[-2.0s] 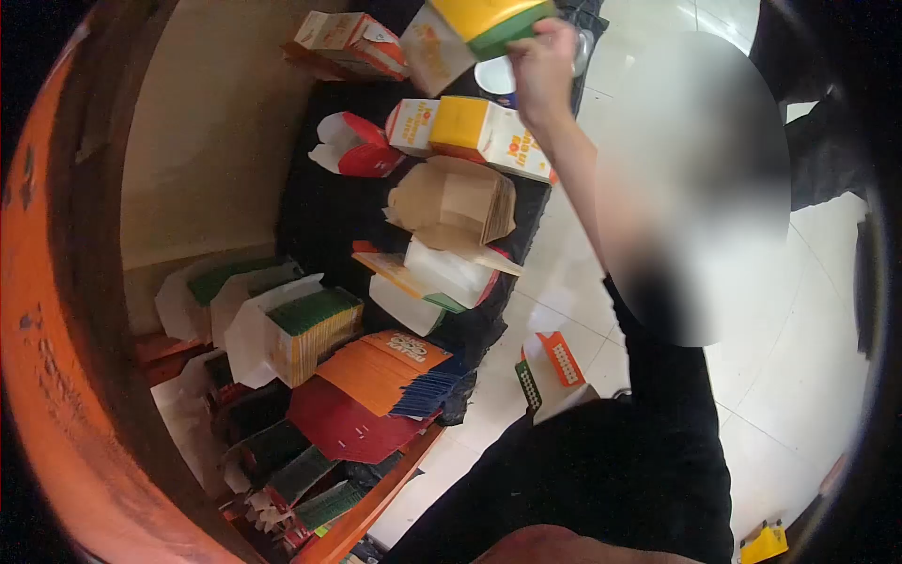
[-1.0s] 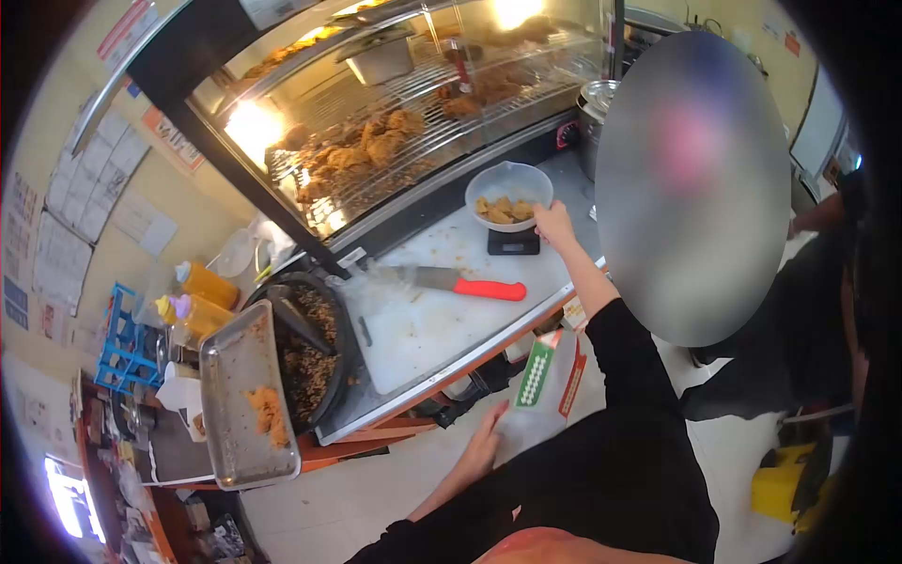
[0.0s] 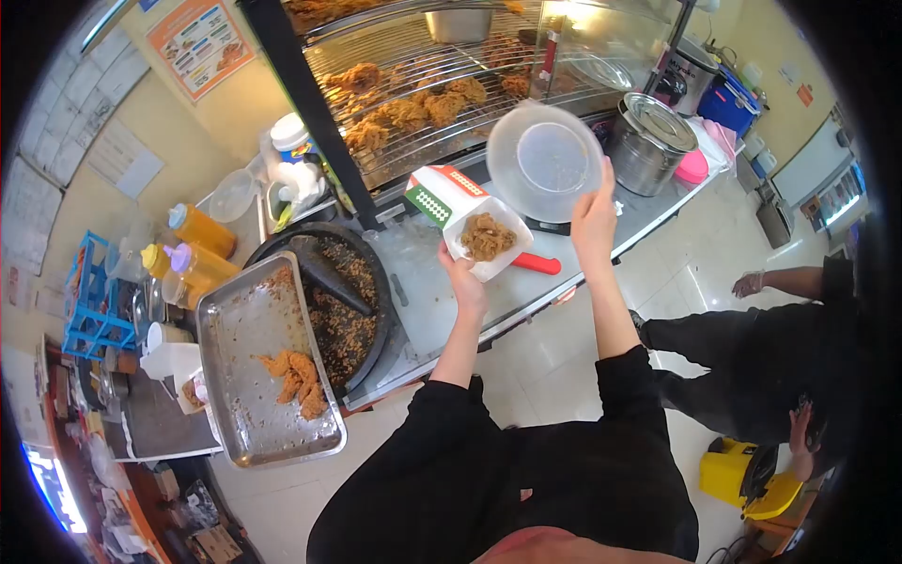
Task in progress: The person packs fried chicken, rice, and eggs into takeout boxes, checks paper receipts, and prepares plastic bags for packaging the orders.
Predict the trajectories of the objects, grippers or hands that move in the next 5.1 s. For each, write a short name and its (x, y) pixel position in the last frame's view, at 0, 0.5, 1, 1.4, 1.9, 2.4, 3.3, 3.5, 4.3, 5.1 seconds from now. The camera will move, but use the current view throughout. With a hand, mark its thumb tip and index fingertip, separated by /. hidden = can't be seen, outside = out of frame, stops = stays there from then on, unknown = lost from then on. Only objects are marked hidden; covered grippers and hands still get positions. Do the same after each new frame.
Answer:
white, green and orange clamshell box: (468, 220) (414, 393) (251, 512) (194, 490) (186, 465) (180, 447) (162, 403) stops
translucent plastic bowl: (545, 162) (485, 213) stops
portion of small fried chicken bites: (486, 235) (435, 427) (285, 532) (216, 504) (209, 487) (201, 463) (172, 419) stops
left hand: (469, 262)/(450, 237) (401, 460)/(382, 419) (258, 546)/(253, 526) (197, 516)/(196, 504) (186, 490)/(192, 476) (172, 469)/(180, 455) (215, 444)/(210, 431) stops
right hand: (586, 196)/(603, 164) (499, 239)/(517, 226) (296, 535)/(293, 523) (222, 502)/(228, 504) (210, 495)/(211, 483) (233, 493)/(237, 485) (215, 426)/(214, 423) (213, 424)/(214, 425) (215, 418)/(213, 414) (219, 426)/(214, 409)

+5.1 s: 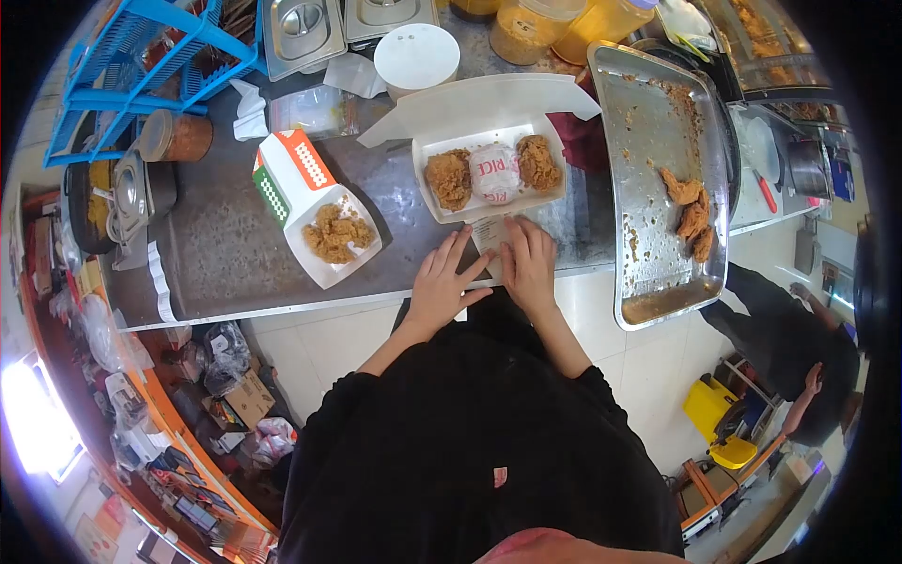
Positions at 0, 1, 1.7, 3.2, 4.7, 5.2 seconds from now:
short receipt with QR code: (489, 240) (489, 267) (245, 330) (125, 248) (129, 237) (134, 227)
square stainless steel lid: (130, 193) (130, 193) (130, 193) (157, 170) (199, 253) (199, 253)
black serving spoon: hidden hidden hidden hidden (126, 200) (141, 186)
left hand: (489, 289)/(489, 252) (474, 289)/(443, 252) (231, 375)/(191, 343) (114, 251)/(126, 243) (129, 242)/(133, 235) (130, 238)/(134, 235)
right hand: (506, 248)/(517, 219) (533, 199)/(553, 187) (263, 360)/(261, 332) (146, 170)/(162, 157) (124, 189)/(119, 188) (138, 201)/(143, 199)

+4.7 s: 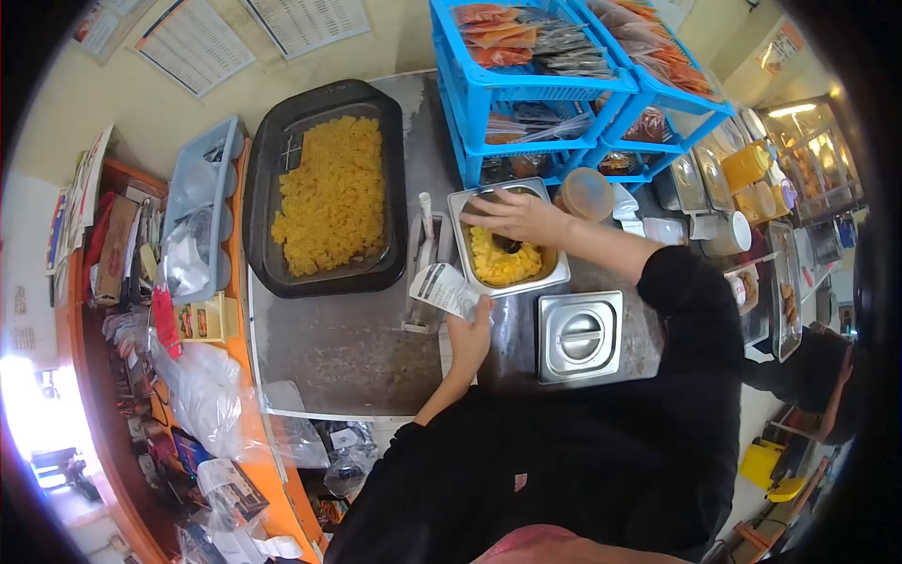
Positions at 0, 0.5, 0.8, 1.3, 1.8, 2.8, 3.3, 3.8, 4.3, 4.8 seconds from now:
short receipt with QR code: (447, 292) (460, 280) (464, 276) (457, 283) (464, 328) (692, 316) (549, 377) (514, 353) stops
square stainless steel lid: (579, 336) (579, 336) (579, 336) (579, 336) (579, 336) (579, 336) (579, 336) (589, 315) stops
black serving spoon: (506, 243) (486, 233) (492, 235) (511, 231) (722, 275) (756, 282) (521, 247) (502, 234) stops
scoop of scrambled egg: hidden hidden (501, 217) (508, 228) (727, 271) stops
left hand: (486, 298)/(481, 292) (492, 294)/(491, 292) (493, 288)/(494, 286) (485, 296)/(484, 293) (480, 331)/(482, 317) (695, 330)/(693, 316) (560, 385)/(554, 369) (536, 371)/(516, 338) (514, 385)/(504, 339) (515, 386)/(503, 339)
right hand: (507, 227)/(487, 220) (501, 251)/(503, 251) (495, 249)/(502, 254) (528, 226)/(528, 241) (748, 289)/(737, 292) (758, 303)/(759, 296) (601, 274)/(600, 267) (570, 347)/(576, 322) (518, 368)/(526, 369) (539, 359)/(547, 358)

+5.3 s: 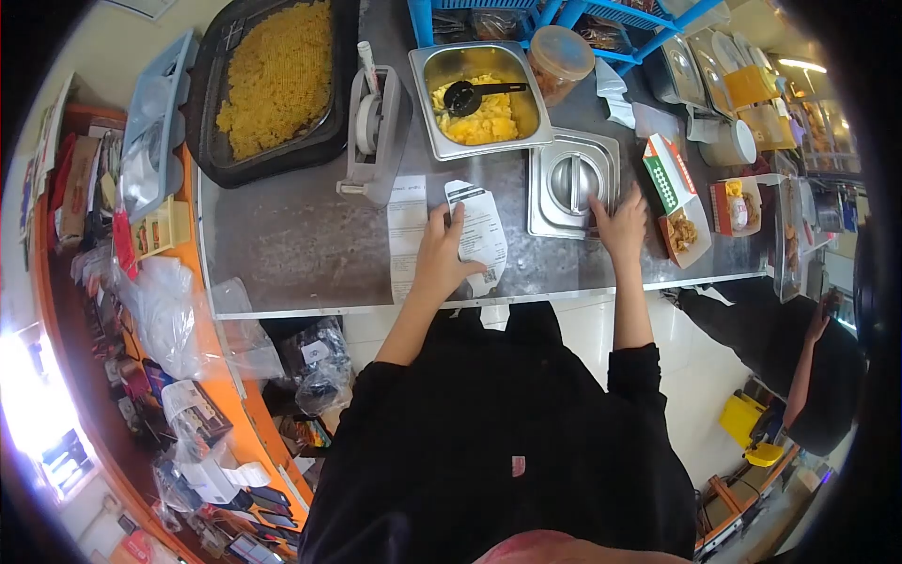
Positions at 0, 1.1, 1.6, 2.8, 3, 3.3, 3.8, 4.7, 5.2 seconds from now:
large meal box with yellow lettering: (737, 206) (737, 206) (737, 206) (741, 206) (732, 211) (742, 233) (717, 231) stops
short receipt with QR code: (479, 235) (475, 230) (510, 253) (628, 248) stops
square stainless steel lid: (574, 183) (568, 144) (459, 103) stops
scoop of scrambled egg: (733, 188) (733, 188) (733, 188) (733, 189) (724, 195) (731, 213) hidden hidden hidden
left hand: (481, 270)/(461, 207) (473, 265)/(453, 195) (511, 279)/(503, 213) (656, 251)/(649, 224) (723, 232)/(722, 194) (746, 193)/(739, 192) (719, 224)/(710, 194) (720, 203)/(709, 212) (728, 210)/(710, 210)
right hand: (599, 193)/(630, 186) (628, 159)/(625, 163) (503, 123)/(536, 132) (738, 232)/(745, 239) (724, 240)/(735, 242) (756, 261)/(761, 265) (737, 246)/(739, 239) (742, 234)/(733, 250) (738, 234)/(730, 242)

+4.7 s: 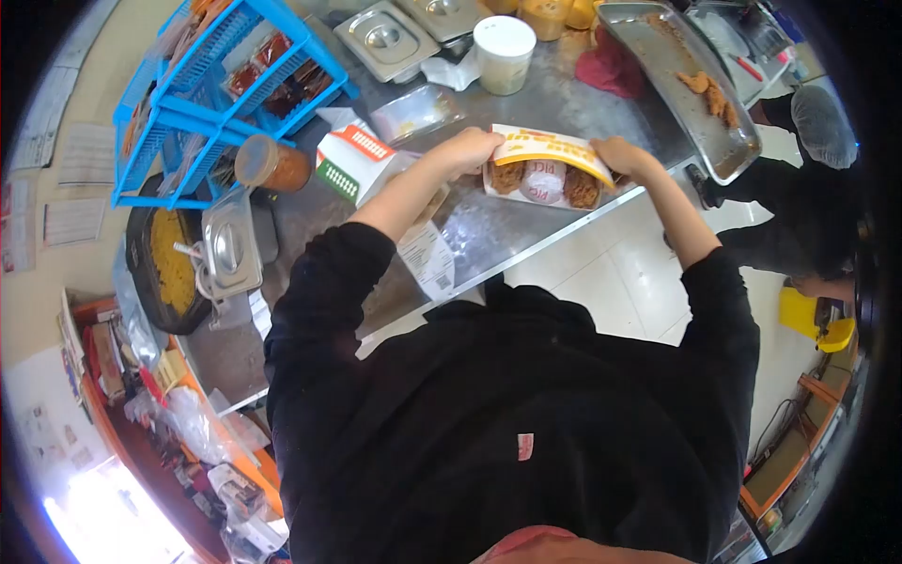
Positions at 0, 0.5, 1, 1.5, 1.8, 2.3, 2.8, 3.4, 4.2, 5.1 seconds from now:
large meal box with yellow lettering: (547, 166) (543, 168) (542, 170) (536, 173) (540, 169) (539, 170) (531, 166) (421, 284) (318, 293) (318, 293)
left hand: (504, 136)/(503, 155) (512, 138)/(507, 150) (512, 150)/(501, 156) (509, 183)/(509, 127) (515, 204)/(536, 151) (536, 208)/(540, 165) (516, 219)/(502, 176) (367, 360)/(340, 326) (275, 379)/(260, 370) (271, 407)/(252, 414)
right hand: (588, 140)/(596, 165) (587, 142)/(587, 158) (584, 143)/(586, 155) (568, 176)/(578, 137) (569, 208)/(556, 166) (574, 213)/(550, 179) (565, 193)/(564, 158) (495, 284)/(494, 267) (334, 372)/(330, 371) (298, 380)/(275, 367)

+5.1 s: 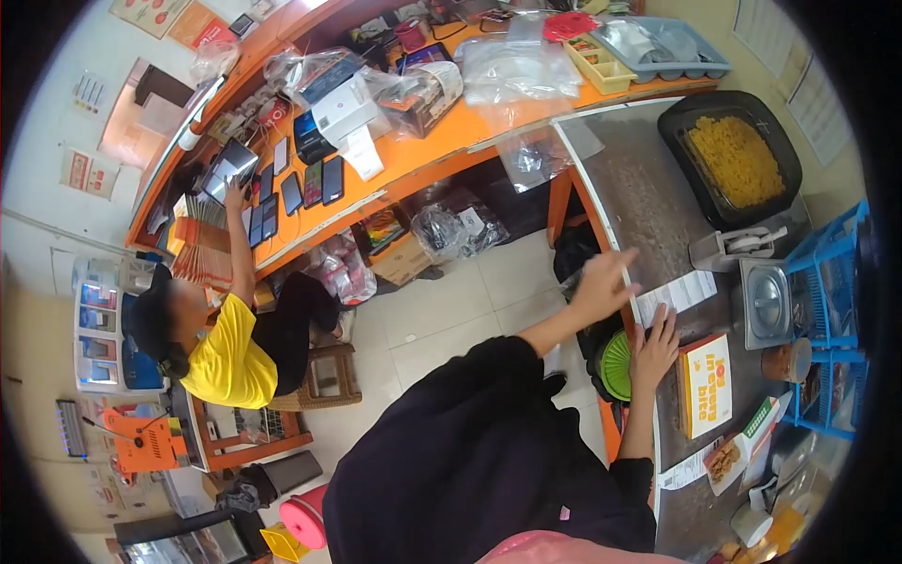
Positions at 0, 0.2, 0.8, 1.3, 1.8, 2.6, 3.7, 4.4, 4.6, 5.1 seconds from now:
large meal box with yellow lettering: (705, 385) (705, 385) (705, 385) (705, 385) (705, 385) (705, 385) (705, 385) (711, 396) (715, 401) (737, 419)
short receipt with QR code: (684, 471) (684, 471) (684, 471) (684, 471) (684, 471) (684, 471) (684, 471) (693, 446) (693, 440) (708, 451)
long paper receipt strip: (362, 154) (362, 154) (379, 170) (385, 180) (379, 184) (478, 249) (676, 405) (676, 330) (673, 306) (691, 411)
left hand: (629, 285)/(625, 249) (457, 204)/(429, 189) (383, 189)/(387, 187) (390, 206)/(396, 206) (378, 213)/(383, 216) (474, 244)/(486, 247) (707, 402)/(699, 416) (691, 379)/(732, 361) (694, 389)/(737, 362) (733, 388)/(719, 420)
right hand: (642, 327)/(666, 308) (642, 339)/(667, 321) (378, 153)/(391, 145) (358, 140)/(365, 122) (367, 131)/(364, 135) (464, 256)/(474, 250) (707, 467)/(717, 474) (680, 447)/(691, 457) (680, 433)/(696, 445) (665, 434)/(683, 427)

